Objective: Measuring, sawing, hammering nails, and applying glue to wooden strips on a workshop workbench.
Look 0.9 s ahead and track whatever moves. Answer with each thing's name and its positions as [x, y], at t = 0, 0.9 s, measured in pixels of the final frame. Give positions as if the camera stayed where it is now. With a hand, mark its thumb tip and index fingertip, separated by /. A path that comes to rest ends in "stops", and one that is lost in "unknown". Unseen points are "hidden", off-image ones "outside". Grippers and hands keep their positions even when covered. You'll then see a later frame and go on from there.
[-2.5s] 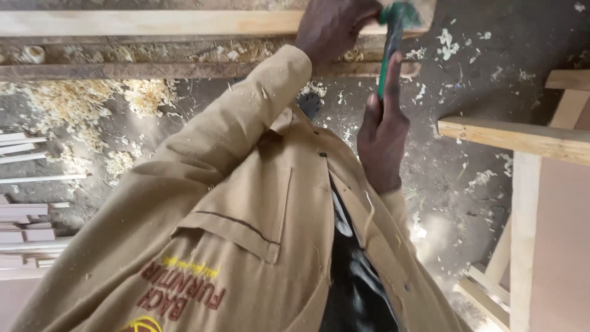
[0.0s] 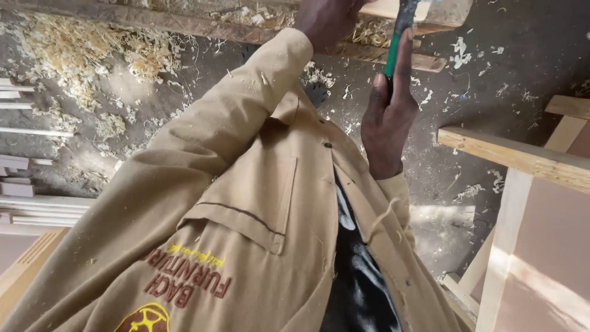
green claw hammer: [398, 39] [330, 18]
right hand: [386, 80]/[410, 47] [307, 60]/[311, 72]

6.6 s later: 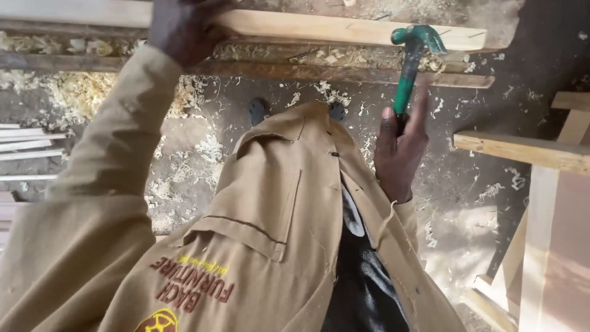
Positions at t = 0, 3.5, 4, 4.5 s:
green claw hammer: [410, 65] [256, 31] [332, 10] [210, 27]
long pale wooden strip: [249, 23] hidden [354, 26] [335, 23]
right hand: [393, 108]/[430, 80] [265, 80]/[273, 34] [298, 58]/[304, 52] [205, 71]/[215, 75]

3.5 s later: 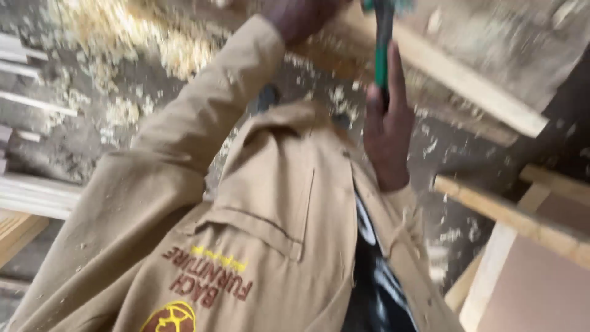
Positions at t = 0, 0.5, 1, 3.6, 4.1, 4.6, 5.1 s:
green claw hammer: [383, 39] [461, 44] [337, 18] outside outside outside outside
long pale wooden strip: hidden [417, 56] outside stops
right hand: [375, 87]/[393, 46] [403, 76]/[412, 72] [310, 58]/[315, 65] [245, 28]/outside [237, 37]/outside [315, 55]/[336, 31] [274, 23]/[275, 23]

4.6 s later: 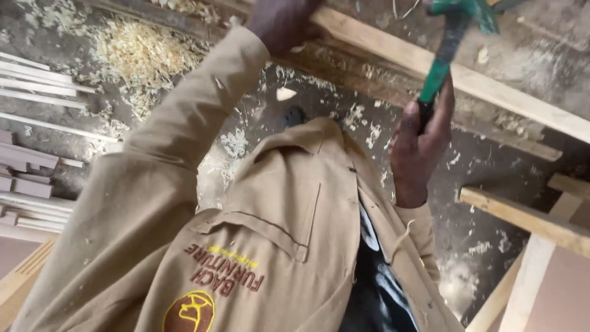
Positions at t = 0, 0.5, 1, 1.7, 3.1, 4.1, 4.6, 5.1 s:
green claw hammer: [446, 52] [393, 26] outside outside outside outside outside outside
left hand: [328, 35]/[326, 18] [364, 53]/[387, 73] [256, 9]/[272, 40] outside [233, 0]/outside [155, 9]/[182, 34] outside outside
right hand: [417, 104]/[435, 84] [370, 76]/[370, 76] [274, 26]/[277, 39] [205, 40]/outside [239, 49]/[274, 12] [171, 24]/[185, 37] [86, 17]/outside outside

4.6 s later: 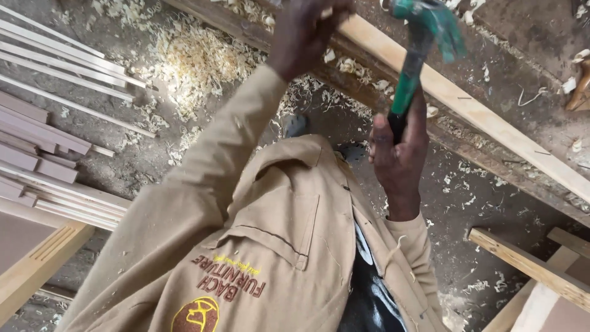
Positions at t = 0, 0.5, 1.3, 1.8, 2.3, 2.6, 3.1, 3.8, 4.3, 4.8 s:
green claw hammer: [413, 63] [383, 38] [352, 29] [374, 24] [392, 20] [402, 18] [382, 29] [377, 34] [412, 25] [426, 84]
left hand: [341, 11]/[347, 14] outside/[345, 7] [349, 4]/outside outside [342, 5]/outside [351, 1]/[353, 8] [351, 1]/[354, 9] [354, 3]/[355, 11] [352, 5]/[348, 17] [311, 17]/outside
right hand: [382, 116]/[405, 83] [377, 94]/[392, 56] [254, 32]/outside unknown

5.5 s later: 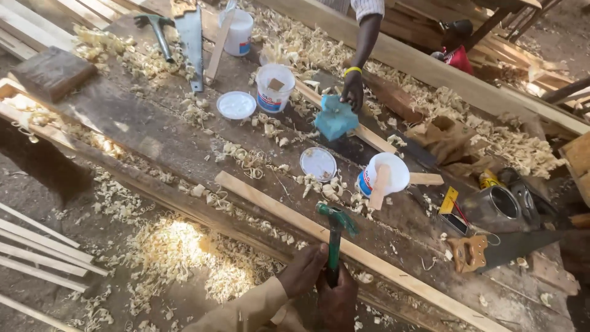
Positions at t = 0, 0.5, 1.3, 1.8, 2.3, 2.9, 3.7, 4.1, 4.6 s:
green claw hammer: [335, 240] [338, 236] [243, 184] [214, 172] [202, 171] [211, 175] [239, 181] [246, 183] [231, 181]
left hand: [325, 247]/[327, 271] [323, 261]/[323, 274] [213, 168]/[216, 171] [214, 172]/[215, 175] [214, 171]/[219, 175] [217, 171]/[220, 176] [222, 201]/[230, 215] [224, 211]/[228, 211] [236, 177]/[235, 181]
right hand: [317, 264]/[319, 276] [325, 262]/[327, 268] [228, 214]/[251, 198] [202, 202]/[225, 184] [202, 199]/[213, 178] [204, 201]/[219, 182] [219, 209]/[218, 215] [224, 206]/[227, 212] [211, 211]/[242, 194]

